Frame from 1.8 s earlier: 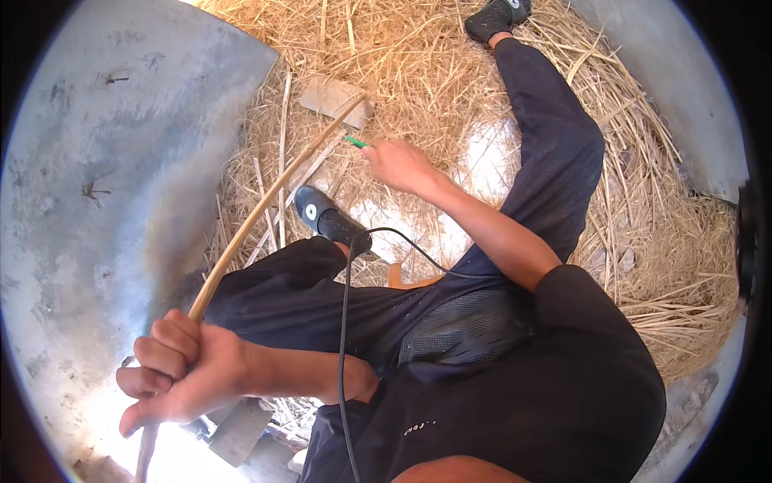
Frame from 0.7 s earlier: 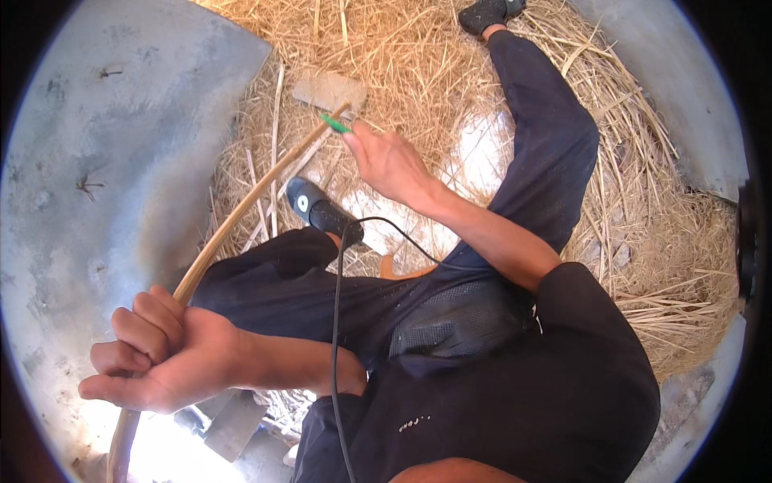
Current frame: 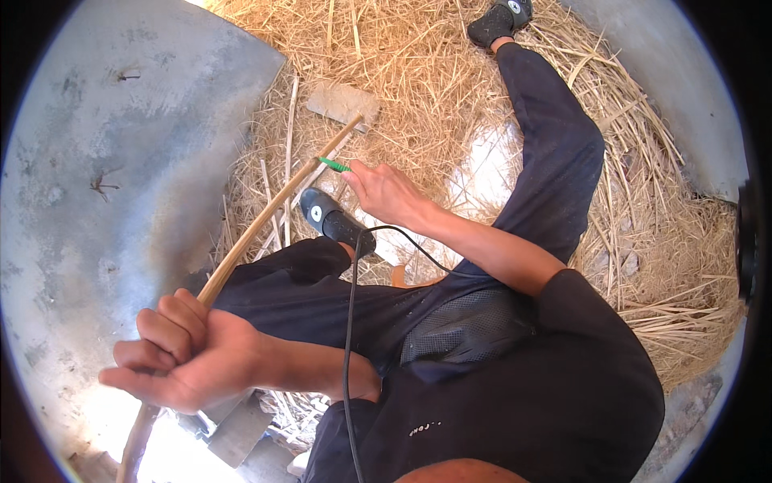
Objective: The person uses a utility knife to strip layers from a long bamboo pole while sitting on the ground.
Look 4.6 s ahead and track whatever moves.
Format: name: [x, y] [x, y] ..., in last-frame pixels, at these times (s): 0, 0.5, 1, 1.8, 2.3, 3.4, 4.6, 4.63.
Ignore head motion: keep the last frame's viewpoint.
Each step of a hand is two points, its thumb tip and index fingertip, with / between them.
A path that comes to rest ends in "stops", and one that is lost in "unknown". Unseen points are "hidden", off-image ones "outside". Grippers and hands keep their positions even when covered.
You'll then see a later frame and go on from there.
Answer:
long bamboo strip: [234, 255] [232, 260] [233, 257] [240, 256] [241, 264] [255, 259] [259, 267] [260, 266]
green utility knife: [334, 165] [343, 137] [335, 170] [351, 163] [368, 135] [344, 154] [352, 139] [352, 137]
left hand: [104, 377]/[167, 370] [103, 366]/[169, 377] [102, 368]/[168, 374] [100, 382]/[173, 374] [115, 394]/[178, 372] [118, 384]/[194, 386] [122, 391]/[209, 393] [122, 391]/[209, 393]
right hand: [349, 173]/[361, 176] [358, 154]/[368, 161] [349, 184]/[366, 187] [361, 180]/[372, 177] [378, 145]/[390, 153] [354, 159]/[373, 182] [361, 153]/[375, 179] [359, 153]/[373, 178]

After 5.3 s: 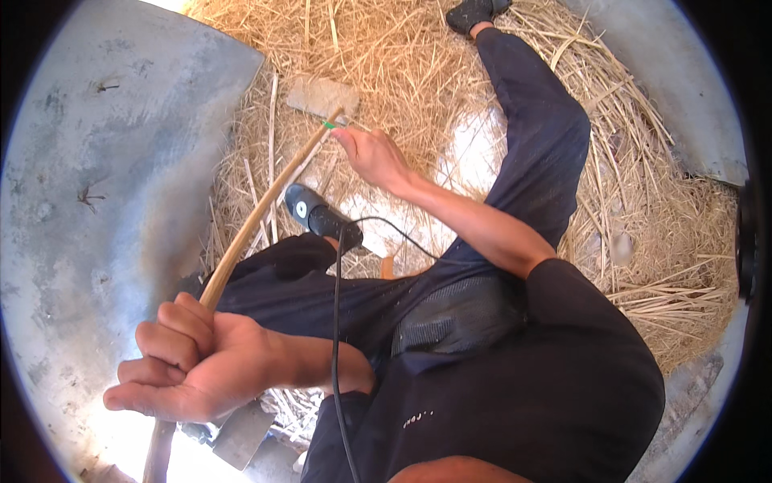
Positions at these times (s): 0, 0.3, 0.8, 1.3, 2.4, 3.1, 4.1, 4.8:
long bamboo strip: [230, 257] [230, 255] [228, 258] [226, 256] [215, 258] [211, 265] [226, 255] [214, 258]
green utility knife: [329, 127] [328, 133] [315, 145] [323, 140] [325, 111] [337, 126] [333, 132] [350, 145]
left hand: [106, 389]/[182, 389] [108, 384]/[182, 386] [108, 381]/[180, 386] [105, 382]/[177, 384] [104, 372]/[165, 377] [107, 374]/[166, 381] [120, 381]/[183, 384] [105, 380]/[159, 368]
right hand: [337, 137]/[353, 156] [337, 140]/[352, 158] [328, 149]/[343, 160] [334, 143]/[350, 155] [335, 124]/[344, 138] [347, 141]/[352, 138] [349, 145]/[355, 156] [358, 152]/[363, 152]

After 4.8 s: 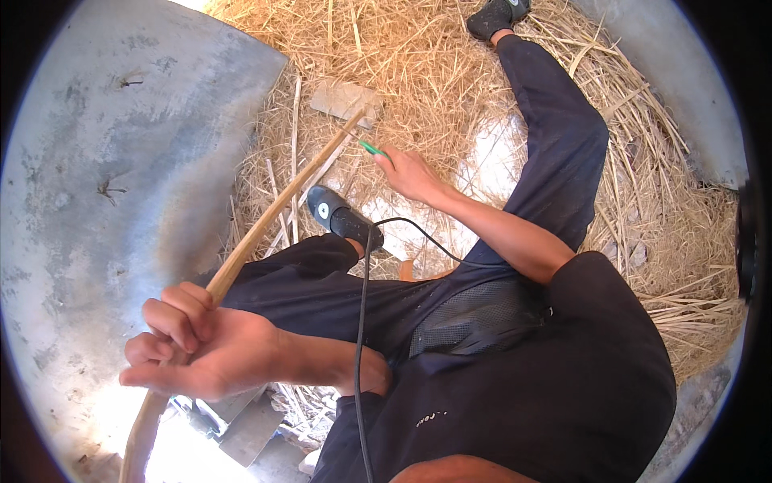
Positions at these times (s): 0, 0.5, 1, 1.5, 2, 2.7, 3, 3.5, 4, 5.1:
long bamboo strip: [240, 254] [245, 250] [246, 248] [246, 247] [242, 250] [246, 249] [249, 243] [266, 259] [245, 267] [259, 256]
green utility knife: [370, 149] [351, 153] [350, 147] [341, 160] [351, 135] [349, 141] [381, 155] [367, 121] [357, 151] [377, 136]
left hand: [121, 371]/[179, 360] [147, 424]/[168, 341] [137, 407]/[170, 347] [129, 405]/[175, 346] [135, 405]/[172, 346] [140, 407]/[172, 344] [136, 402]/[176, 343] [154, 430]/[193, 371] [137, 418]/[180, 364] [138, 418]/[180, 366]
right hand: [378, 156]/[383, 157] [363, 165]/[367, 166] [360, 162]/[369, 161] [358, 173]/[366, 169] [361, 157]/[369, 158] [362, 158]/[369, 155] [381, 162]/[388, 159] [373, 138]/[383, 144] [369, 161]/[379, 156] [388, 153]/[393, 149]

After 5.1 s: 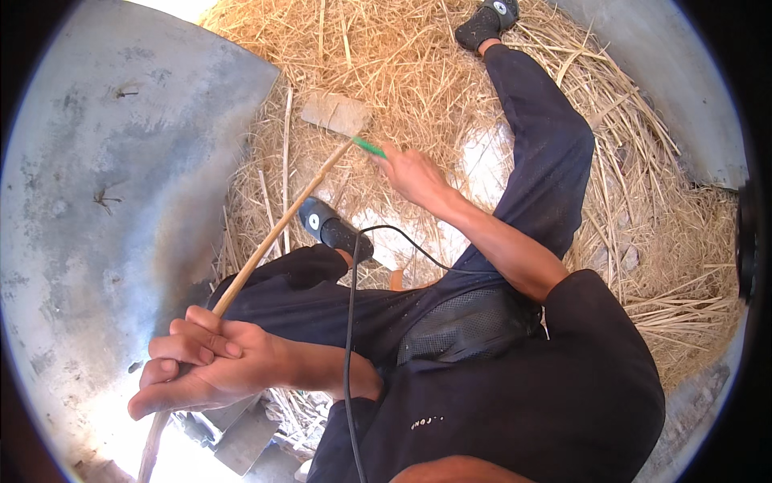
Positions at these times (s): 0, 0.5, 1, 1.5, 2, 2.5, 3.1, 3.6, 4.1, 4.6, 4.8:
long bamboo strip: [250, 266] [253, 265] [243, 274] [239, 285] [238, 283] [234, 285] [237, 291] [225, 294] [203, 312] [200, 314] [206, 308]
green utility knife: [368, 146] [361, 155] [360, 166] [344, 154] [366, 165] [393, 160] [501, 195] [352, 161] [381, 150] [399, 164] [385, 149]
left hand: [134, 415]/[175, 367] [132, 397]/[166, 359] [132, 402]/[163, 356] [138, 408]/[165, 356] [137, 404]/[166, 357] [137, 402]/[166, 358] [134, 404]/[170, 354] [130, 393]/[169, 357] [129, 388]/[162, 350] [133, 389]/[160, 348] [137, 391]/[160, 350]
right hand: [379, 164]/[384, 159] [373, 165]/[384, 169] [369, 175]/[382, 180] [355, 171]/[368, 172] [374, 172]/[385, 182] [413, 180]/[400, 212] [515, 213]/[477, 243] [361, 164]/[374, 174] [385, 159]/[401, 164] [400, 170]/[414, 176] [388, 157]/[405, 171]

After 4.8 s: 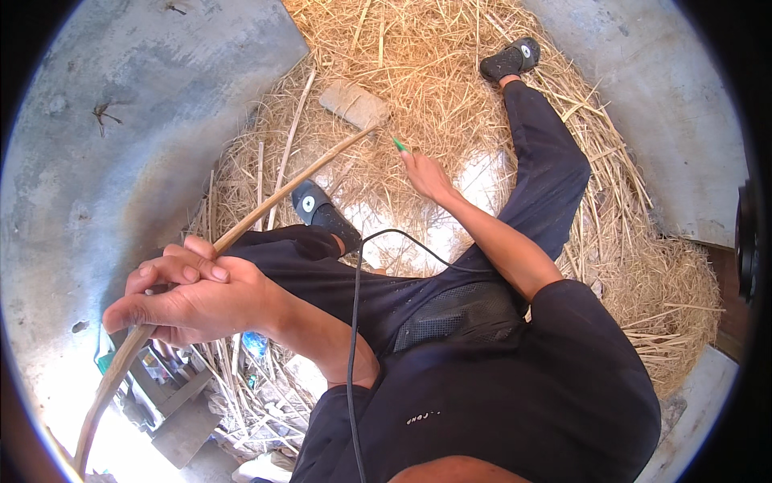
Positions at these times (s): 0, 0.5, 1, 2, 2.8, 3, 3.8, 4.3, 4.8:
long bamboo strip: [242, 226] [241, 226] [226, 230] [256, 208] [244, 218] [234, 225] [238, 222] [232, 225] [230, 226]
green utility knife: [401, 146] [400, 139] [362, 146] [553, 227] [361, 159] [362, 137] [358, 135] [361, 137] [368, 158]
left hand: [107, 326]/[153, 275] [107, 328]/[156, 272] [116, 343]/[148, 274] [103, 337]/[133, 278] [112, 337]/[152, 268] [112, 339]/[153, 275] [109, 334]/[154, 286] [109, 330]/[148, 288] [114, 318]/[141, 294]
right hand: [403, 154]/[413, 172] [404, 151]/[416, 162] [375, 158]/[379, 179] [558, 239]/[539, 255] [365, 166]/[379, 183] [375, 152]/[384, 173] [376, 150]/[380, 169] [377, 150]/[381, 164] [379, 163]/[388, 186]

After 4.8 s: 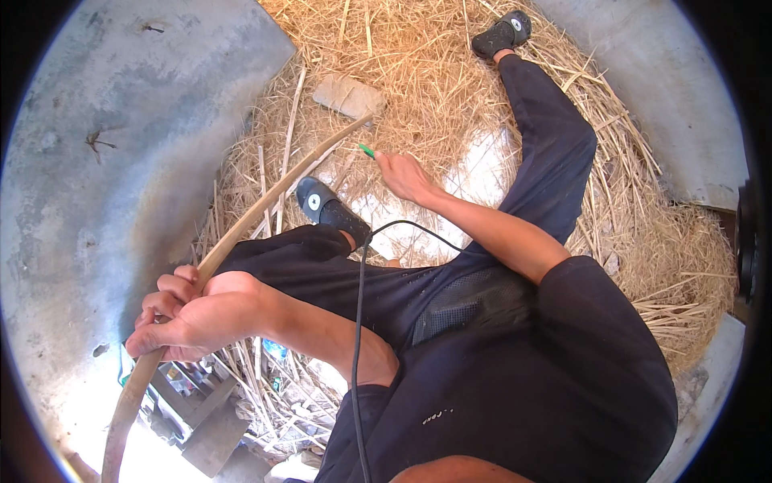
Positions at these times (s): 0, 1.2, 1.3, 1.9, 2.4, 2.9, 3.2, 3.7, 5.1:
long bamboo strip: [230, 239] [247, 226] [247, 229] [252, 229] [259, 220] [256, 224] [254, 224] [254, 218] [242, 228]
green utility knife: [367, 151] [356, 140] [355, 140] [370, 141] [365, 135] [360, 134] [349, 118] [376, 131] [395, 126]
left hand: [127, 345]/[150, 317] [125, 351]/[151, 313] [124, 351]/[151, 312] [131, 370]/[179, 324] [131, 368]/[176, 315] [131, 370]/[179, 322] [132, 368]/[179, 321] [128, 362]/[176, 317] [123, 362]/[172, 325]
right hand: [378, 155]/[391, 177] [368, 144]/[383, 166] [368, 144]/[385, 167] [385, 143]/[399, 165] [380, 138]/[391, 162] [372, 135]/[384, 154] [366, 127]/[370, 143] [383, 137]/[394, 155] [400, 135]/[405, 155]

